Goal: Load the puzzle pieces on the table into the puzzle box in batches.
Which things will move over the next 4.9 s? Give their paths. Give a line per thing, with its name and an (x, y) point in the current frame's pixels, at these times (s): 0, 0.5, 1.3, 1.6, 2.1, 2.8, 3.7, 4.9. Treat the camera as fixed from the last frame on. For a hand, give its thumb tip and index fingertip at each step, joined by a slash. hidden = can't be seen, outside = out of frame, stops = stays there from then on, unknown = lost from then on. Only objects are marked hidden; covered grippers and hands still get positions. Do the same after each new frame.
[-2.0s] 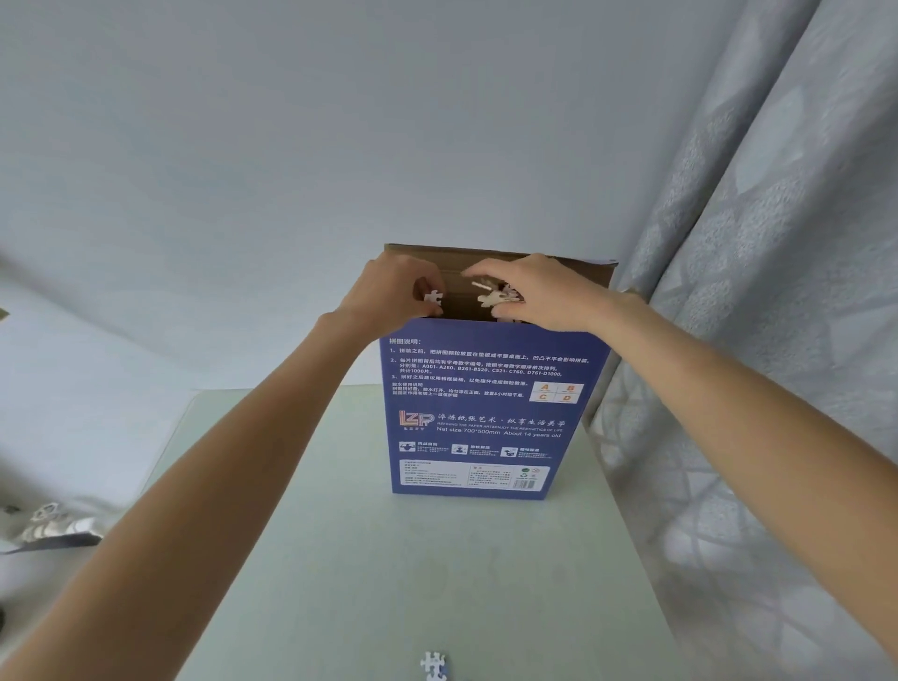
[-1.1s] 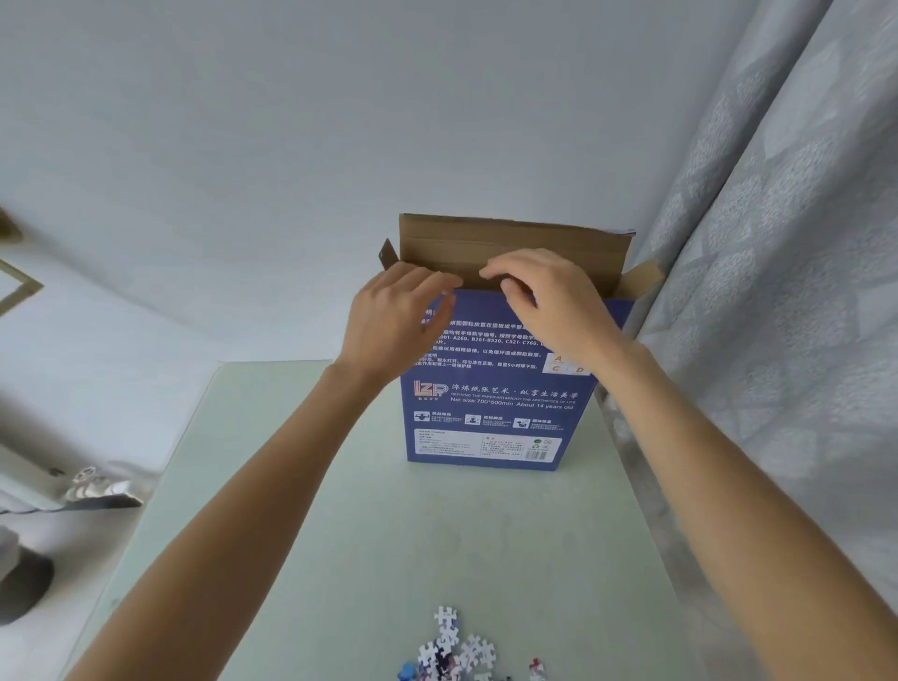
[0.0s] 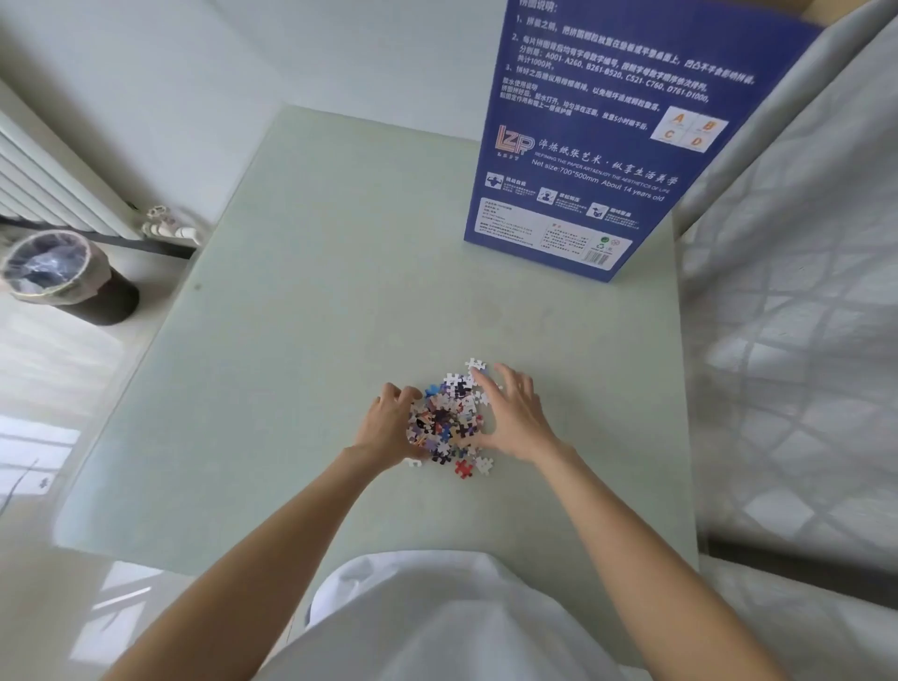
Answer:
small bunch of puzzle pieces: hidden hidden (421, 416) (415, 412) (452, 335) outside hidden hidden
large handful of puzzle pieces: hidden hidden (461, 418) (475, 412) (529, 339) outside outside hidden
left hand: (433, 455)/(421, 393) (438, 446)/(428, 409) (427, 421)/(425, 408) (420, 415)/(417, 411) (456, 339)/(450, 344) outside outside (428, 457)/(431, 377)
right hand: (470, 434)/(476, 364) (454, 454)/(444, 392) (459, 430)/(458, 395) (466, 417)/(472, 392) (513, 354)/(536, 352) outside outside (477, 468)/(496, 403)

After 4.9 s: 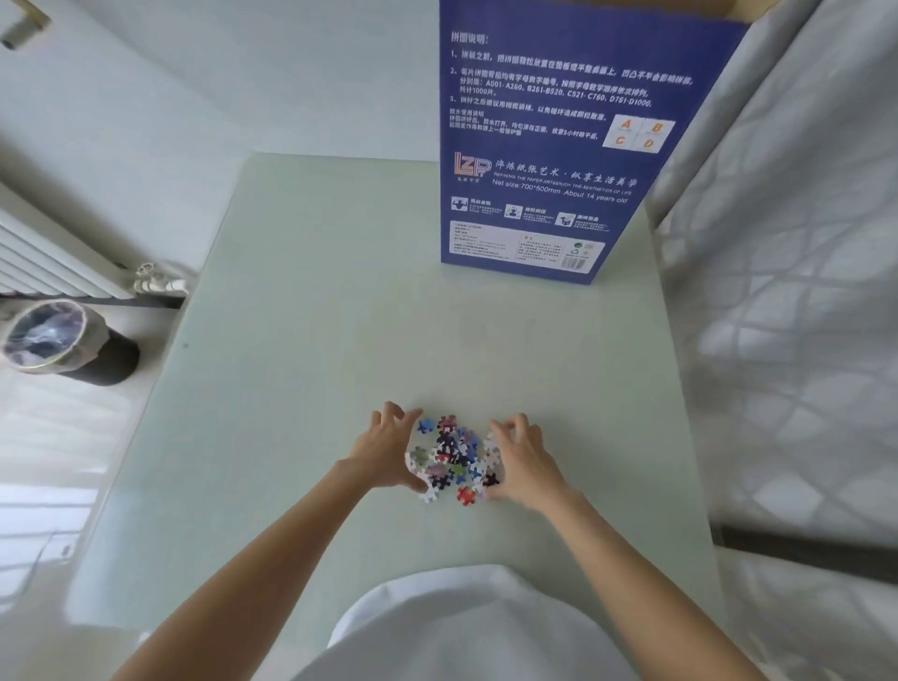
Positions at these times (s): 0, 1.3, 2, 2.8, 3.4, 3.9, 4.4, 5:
small bunch of puzzle pieces: hidden (420, 463) (430, 474) (415, 437) outside hidden hidden hidden
handful of puzzle pieces: hidden (447, 469) (455, 471) (488, 431) outside outside hidden hidden
left hand: (428, 487)/(422, 405) (430, 475)/(422, 439) (435, 478)/(434, 459) (421, 444)/(421, 436) outside outside outside (432, 342)/(442, 322)
right hand: (479, 492)/(490, 422) (445, 494)/(440, 443) (449, 487)/(455, 455) (471, 435)/(477, 432) outside outside outside (501, 378)/(483, 357)

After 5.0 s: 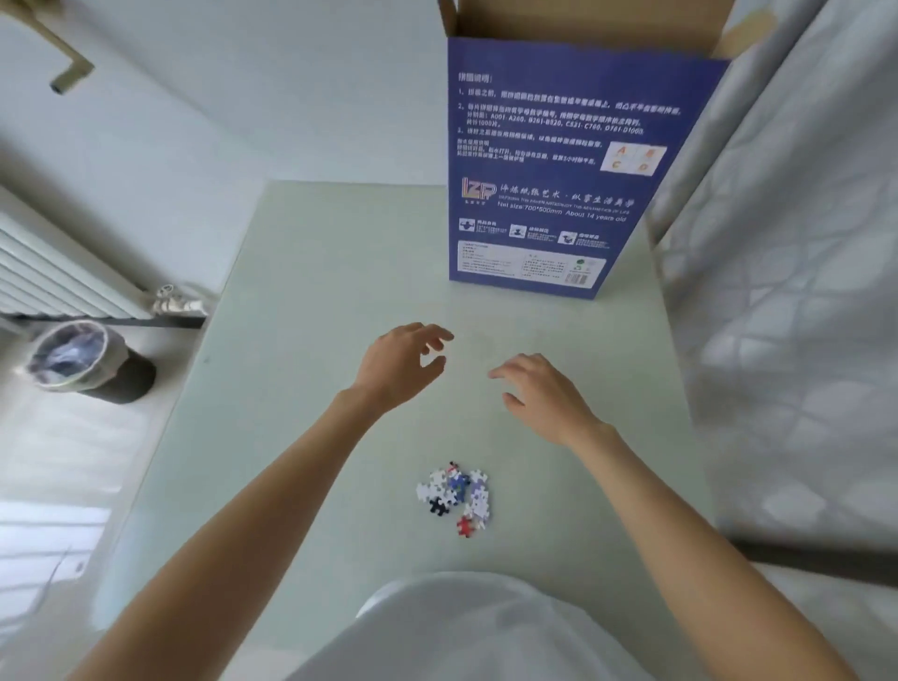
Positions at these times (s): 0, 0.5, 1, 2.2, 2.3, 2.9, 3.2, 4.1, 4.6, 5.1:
small bunch of puzzle pieces: hidden hidden (437, 500) (429, 508) (431, 508) (433, 506) (435, 506) (470, 209) (515, 11) hidden
small bunch of puzzle pieces: hidden hidden hidden (478, 515) (469, 505) (457, 493) (457, 499) (539, 187) (556, 6) hidden
left hand: (442, 356)/(451, 337) (447, 512)/(435, 468) (440, 508)/(437, 474) (437, 518)/(429, 496) (436, 517)/(429, 497) (435, 515)/(431, 495) (436, 513)/(433, 496) (479, 220)/(478, 216) (518, 15)/outside (514, 11)/(516, 19)
right hand: (508, 390)/(491, 370) (469, 523)/(473, 479) (475, 514)/(472, 490) (475, 517)/(475, 508) (463, 511)/(466, 503) (455, 500)/(452, 478) (462, 506)/(455, 492) (524, 203)/(526, 182) (550, 17)/outside (560, 30)/(548, 28)

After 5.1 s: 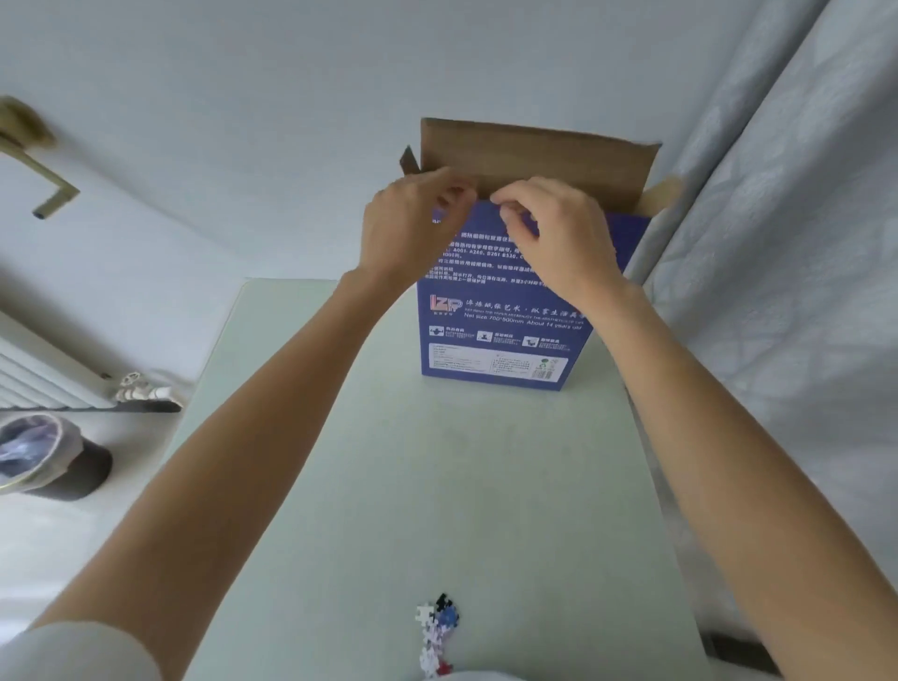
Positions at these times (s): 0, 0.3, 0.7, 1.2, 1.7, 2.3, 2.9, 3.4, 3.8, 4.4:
small bunch of puzzle pieces: hidden hidden hidden hidden outside outside outside outside outside (408, 344)
small bunch of puzzle pieces: hidden hidden hidden hidden outside outside outside outside outside (516, 379)
left hand: (467, 191)/(470, 192) (405, 489)/(408, 469) outside/(369, 670) outside/(414, 679) outside outside outside outside/(443, 679) outside (420, 350)/(423, 349)
right hand: (508, 203)/(497, 198) (482, 491)/(466, 481) (440, 669)/(423, 610) outside/(446, 653) outside/(446, 668) outside outside outside outside (499, 382)/(495, 377)

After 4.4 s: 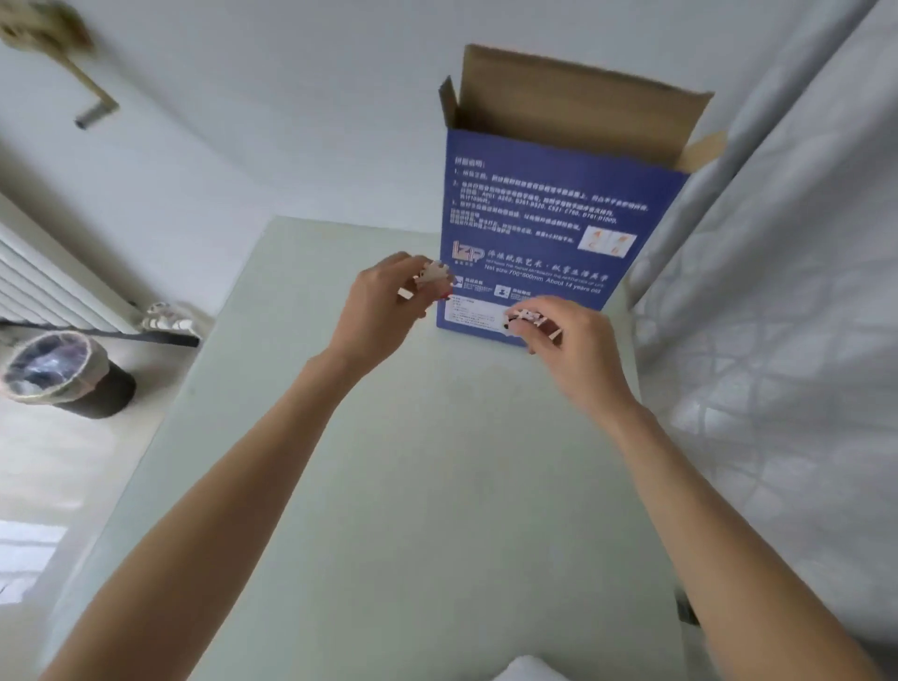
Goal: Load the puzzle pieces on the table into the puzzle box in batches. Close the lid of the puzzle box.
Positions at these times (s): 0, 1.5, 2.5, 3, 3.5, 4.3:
blue jigsaw puzzle box: (547, 211) (547, 208) (497, 254) (494, 271) stops
left hand: (440, 283)/(443, 283) (464, 109)/(446, 92) (399, 166)/(394, 108) (411, 176)/(407, 136) (409, 159)/(403, 140) (400, 170)/(420, 148)
right hand: (514, 322)/(511, 317) (669, 157)/(719, 136) (611, 172)/(628, 150) (643, 163)/(637, 148) (635, 162)/(629, 155) (627, 178)/(630, 167)

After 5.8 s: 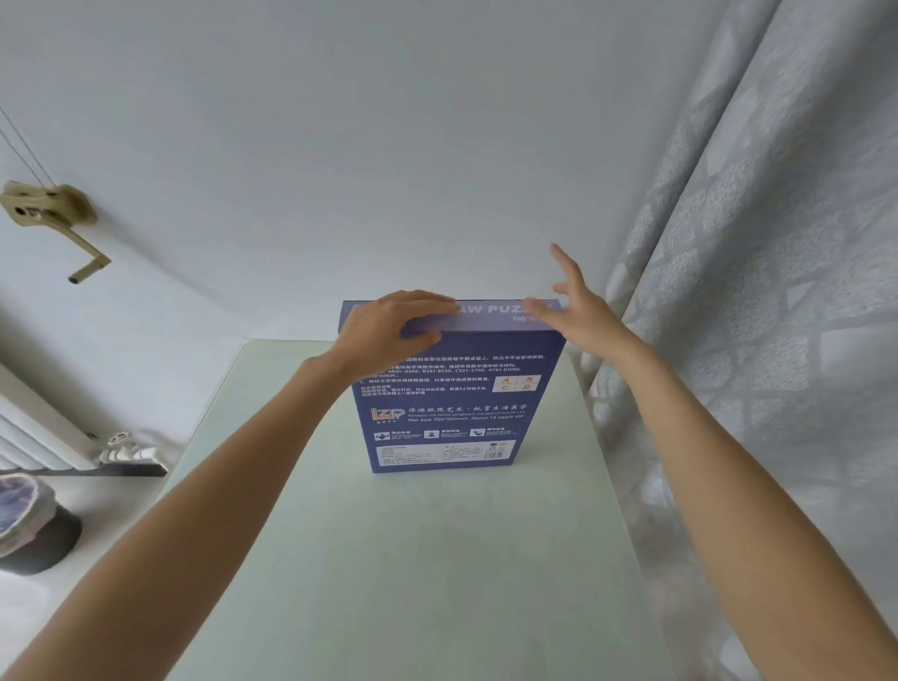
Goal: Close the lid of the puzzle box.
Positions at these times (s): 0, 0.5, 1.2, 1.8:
blue jigsaw puzzle box: (449, 386) (453, 406) (434, 411) (415, 503)
left hand: (438, 327)/(458, 301) (402, 354)/(378, 316) (339, 374)/(332, 384) (332, 565)/(340, 549)
right hand: (523, 301)/(541, 256) (533, 346)/(545, 342) (519, 393)/(529, 406) (493, 578)/(489, 563)

